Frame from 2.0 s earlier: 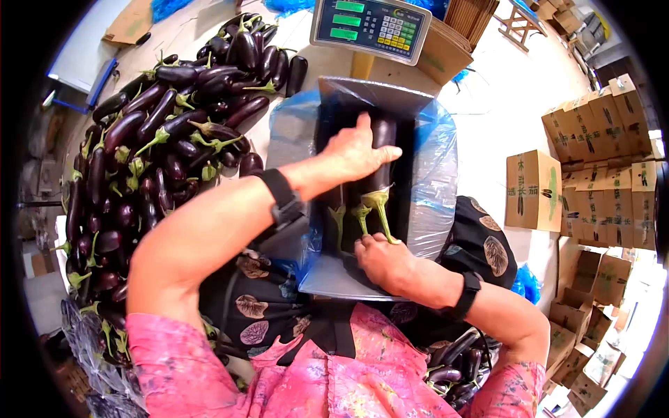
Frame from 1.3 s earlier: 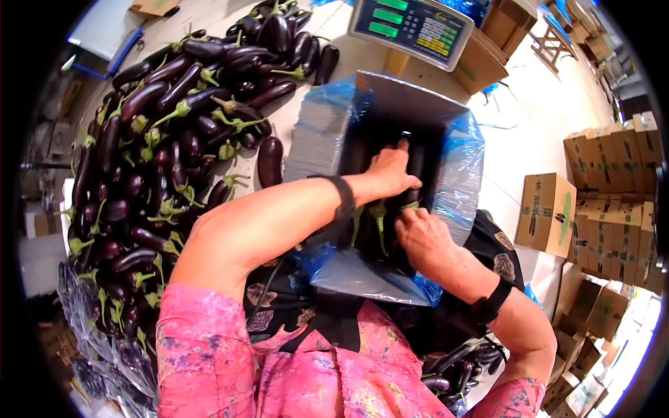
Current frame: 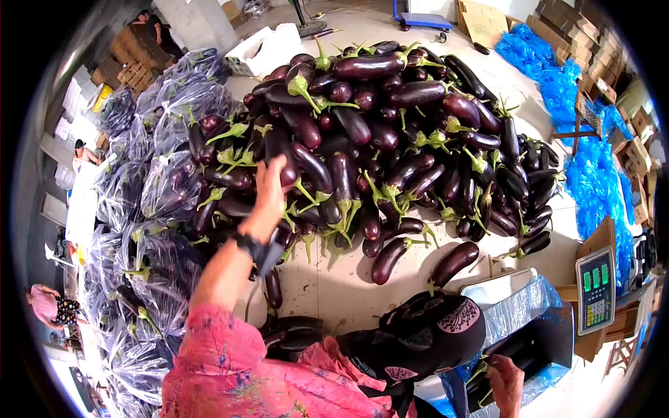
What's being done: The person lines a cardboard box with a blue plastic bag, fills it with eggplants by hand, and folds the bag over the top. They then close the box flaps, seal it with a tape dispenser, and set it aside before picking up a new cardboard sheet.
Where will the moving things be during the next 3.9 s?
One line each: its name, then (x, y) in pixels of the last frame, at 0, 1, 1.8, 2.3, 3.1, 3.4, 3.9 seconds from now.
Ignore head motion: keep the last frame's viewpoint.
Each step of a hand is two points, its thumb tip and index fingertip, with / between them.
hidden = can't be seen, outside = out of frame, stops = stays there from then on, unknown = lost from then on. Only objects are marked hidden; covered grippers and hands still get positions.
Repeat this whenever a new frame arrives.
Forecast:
dark eggplant with thin stem: (512, 361) (496, 377) (484, 380) (482, 379) (480, 372) (483, 370) (492, 373)
plump purple eggplant with curved stem: (300, 75) (300, 77) (333, 123) (527, 342) (486, 357) (483, 357) (491, 358)
left hand: (285, 159)/(278, 156) (281, 109)/(285, 70) (301, 78)/(318, 76) (568, 328)/(563, 314) (512, 356)/(511, 346) (508, 352)/(508, 346) (524, 354)/(528, 348)
right hand: (491, 369)/(495, 357) (524, 358)/(525, 359) (496, 347)/(504, 336) (508, 364)/(512, 368) (504, 365)/(525, 364) (499, 372)/(527, 365) (515, 377)/(534, 367)

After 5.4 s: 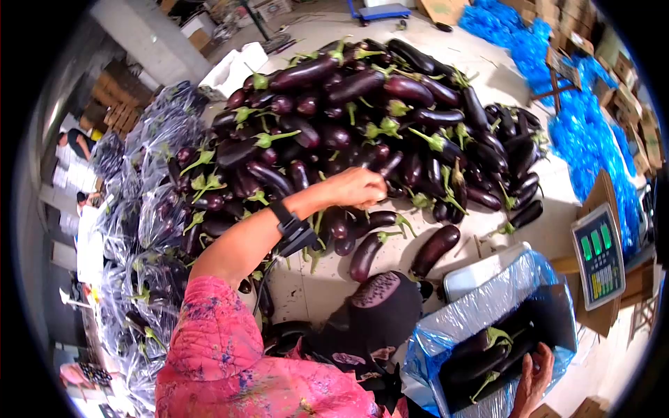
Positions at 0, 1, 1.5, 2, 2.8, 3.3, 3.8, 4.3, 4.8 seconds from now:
curved purple eggplant: (238, 152) (281, 167) (378, 200) (550, 357) (532, 382) (526, 373) (529, 330) (531, 325) (557, 326)
left hand: (382, 196)/(382, 199) (284, 182)/(289, 177) (369, 199)/(384, 160) (537, 354)/(548, 333) (516, 368)/(536, 372) (515, 356)/(537, 353) (520, 339)/(530, 310) (510, 337)/(539, 325) (535, 332)/(568, 310)
right hand: (530, 358)/(541, 345) (516, 372)/(527, 362) (522, 386)/(530, 376) (533, 379)/(522, 374) (529, 389)/(525, 376) (533, 387)/(521, 379) (532, 356)/(540, 348) (537, 352)/(546, 339) (571, 362)/(574, 346)

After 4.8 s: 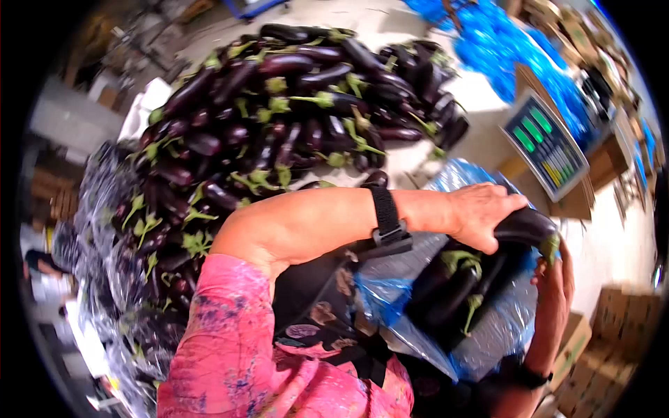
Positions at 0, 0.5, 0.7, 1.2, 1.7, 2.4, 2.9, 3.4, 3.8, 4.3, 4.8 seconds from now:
curved purple eggplant: (517, 225) (296, 198) (303, 226) (318, 228) stops
thick eggplant with long green stem: hidden (173, 171) (173, 171) (173, 171) (173, 171) (170, 172) (209, 158) (446, 241) (488, 249) (464, 251) (464, 247)
left hand: (488, 238)/(519, 202) (289, 221)/(286, 189) (298, 240)/(285, 214) (221, 177)/(203, 169) (181, 162)/(167, 157) (146, 168)/(146, 160) (132, 140)/(144, 122) (477, 270)/(510, 208) (501, 270)/(535, 272) (462, 253)/(493, 261) (459, 264)/(490, 261)
right hand: (552, 257)/(549, 239) (457, 285)/(459, 272) (455, 278)/(457, 269) (459, 272)/(460, 262) (463, 276)/(464, 266) (476, 275)/(476, 268) (420, 270)/(422, 255) (432, 302)/(468, 247) (479, 294)/(488, 279) (467, 302)/(482, 274) (458, 287)/(481, 269)

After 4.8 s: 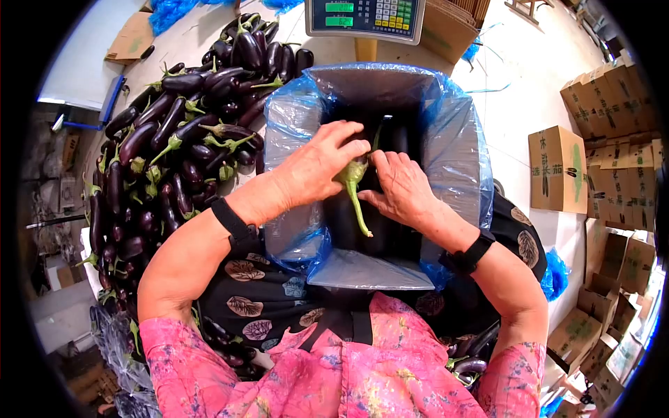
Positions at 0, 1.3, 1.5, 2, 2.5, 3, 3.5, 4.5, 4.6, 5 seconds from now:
thick eggplant with long green stem: (355, 155) (312, 140) (249, 153) (206, 224) (259, 253) (246, 303) (264, 284) (286, 282) stops
left hand: (343, 176)/(367, 150) (302, 148)/(310, 113) (226, 150)/(236, 115) (205, 210)/(202, 205) (256, 241)/(250, 243) (240, 285)/(237, 285) (261, 268)/(252, 268) (171, 247)/(155, 245) (169, 254)/(150, 253) (168, 280)/(166, 268)
right hand: (368, 195)/(377, 162) (370, 192)/(371, 156) (374, 174)/(375, 144) (349, 171)/(354, 141) (334, 182)/(337, 160) (341, 180)/(348, 157) stops

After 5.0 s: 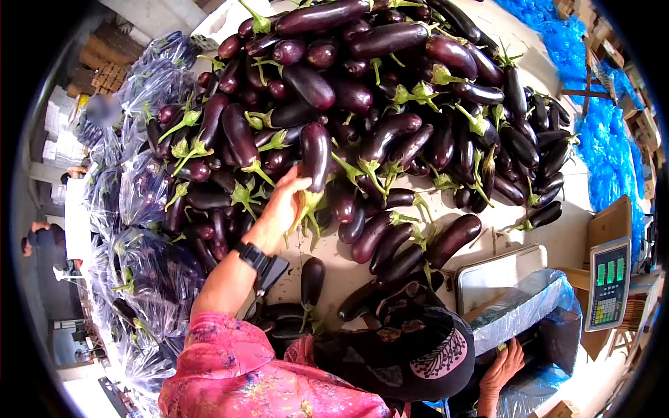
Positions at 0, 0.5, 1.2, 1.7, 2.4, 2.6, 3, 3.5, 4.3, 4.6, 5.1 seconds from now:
glossy reddish-purple eggplant: (315, 159) (394, 164) (540, 319) (548, 347) (542, 351) (530, 348) (529, 350) (535, 350) (542, 353) (542, 353) hidden
blue plastic bag: (526, 343) (526, 343) (526, 343) (526, 343) (526, 343) (526, 343) (526, 343) (526, 343) (528, 384) (514, 374) (520, 388)
left hand: (309, 180)/(319, 163) (413, 225)/(440, 175) (568, 362)/(597, 280) (551, 366)/(571, 340) (536, 348)/(555, 331) (529, 339)/(550, 332) (533, 333)/(548, 329) (532, 341)/(548, 338) (567, 342)/(588, 331) (569, 303)/(571, 297) (518, 351)/(523, 351)
right hand: (504, 350)/(512, 339) (518, 352)/(536, 337) (530, 390)/(559, 364) (532, 393)/(529, 396) (522, 395)/(519, 386) (497, 390)/(496, 386) (499, 385)/(501, 384) (510, 375)/(508, 376) (560, 376)/(580, 365) (565, 376)/(564, 371) outside

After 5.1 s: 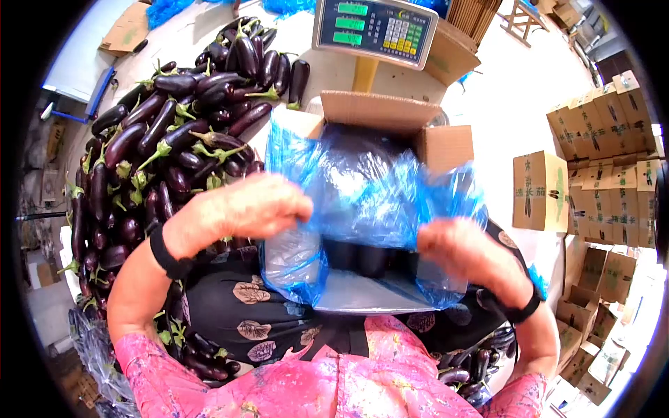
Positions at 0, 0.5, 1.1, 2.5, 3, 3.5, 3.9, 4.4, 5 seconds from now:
blue plastic bag: (368, 209) (346, 213) (363, 234) (405, 242) (415, 199) (410, 216) (377, 180) (360, 199) (362, 202)
left hand: (293, 206)/(303, 198) (265, 148)/(258, 150) (281, 295)/(298, 245) (317, 276)/(329, 271) (361, 221)/(348, 139) (430, 202)/(439, 187) (370, 146)/(381, 130) (331, 187)/(338, 150) (354, 189)/(356, 188)
right hand: (431, 241)/(433, 235) (435, 276)/(443, 272) (432, 324)/(448, 300) (446, 326)/(453, 322) (473, 210)/(502, 146) (435, 188)/(423, 180) (426, 206)/(443, 134) (362, 180)/(361, 180) (362, 204)/(357, 180)

